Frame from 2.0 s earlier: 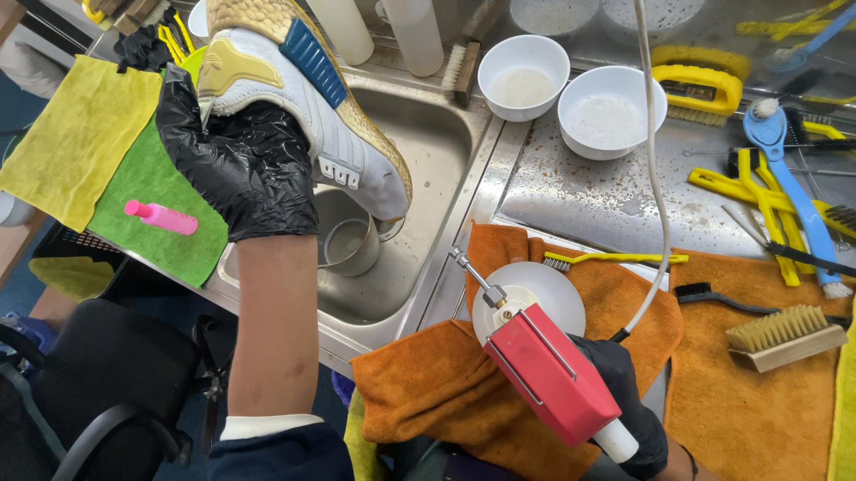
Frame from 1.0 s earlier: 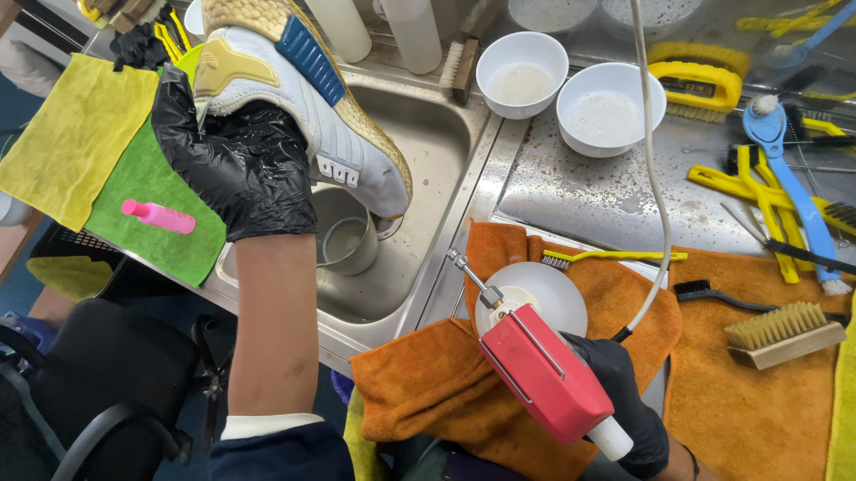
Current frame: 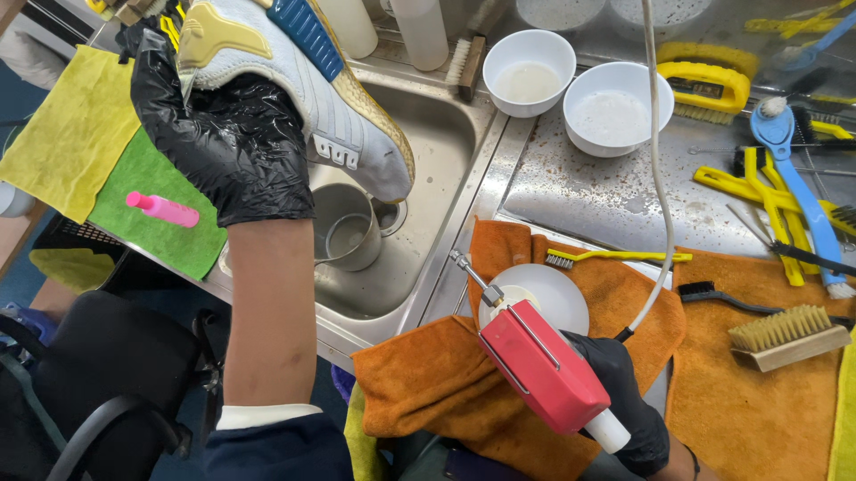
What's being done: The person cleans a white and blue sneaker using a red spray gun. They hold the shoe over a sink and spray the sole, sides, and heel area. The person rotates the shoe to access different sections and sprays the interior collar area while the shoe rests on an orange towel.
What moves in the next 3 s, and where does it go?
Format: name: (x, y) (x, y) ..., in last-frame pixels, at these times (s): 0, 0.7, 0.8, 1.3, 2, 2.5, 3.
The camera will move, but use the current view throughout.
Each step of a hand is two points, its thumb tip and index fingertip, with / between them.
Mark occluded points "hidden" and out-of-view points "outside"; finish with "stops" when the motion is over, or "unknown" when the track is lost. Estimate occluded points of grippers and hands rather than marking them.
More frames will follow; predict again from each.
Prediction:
white and blue sneaker: (300, 77) (296, 86) (296, 89) (299, 95) (299, 102) (303, 118) (315, 131)
left hand: (149, 62)/(150, 30) (154, 76)/(146, 36) (154, 74)/(148, 40) (157, 88)/(164, 72) (158, 90)/(165, 80) (169, 109)/(175, 99) (193, 119)/(199, 99)
right hand: (556, 361)/(553, 335) (551, 364)/(551, 335) (555, 363)/(553, 333) (548, 371)/(547, 337) (543, 372)/(544, 345) (545, 363)/(548, 357) (545, 365)/(544, 348)

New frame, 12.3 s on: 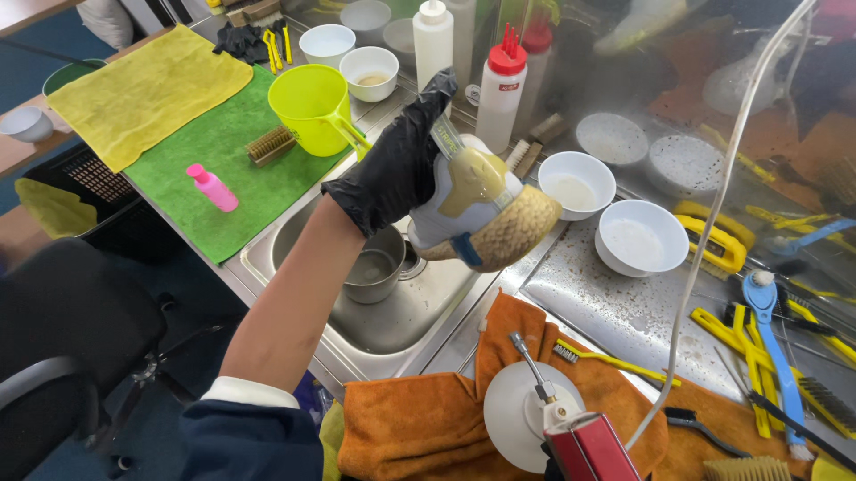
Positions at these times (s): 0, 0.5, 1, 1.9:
white and blue sneaker: (479, 211) (444, 261) (428, 266) (469, 186)
left hand: (419, 151)/(451, 83) (475, 150)/(495, 129) (492, 155)/(531, 173) (429, 177)/(406, 137)

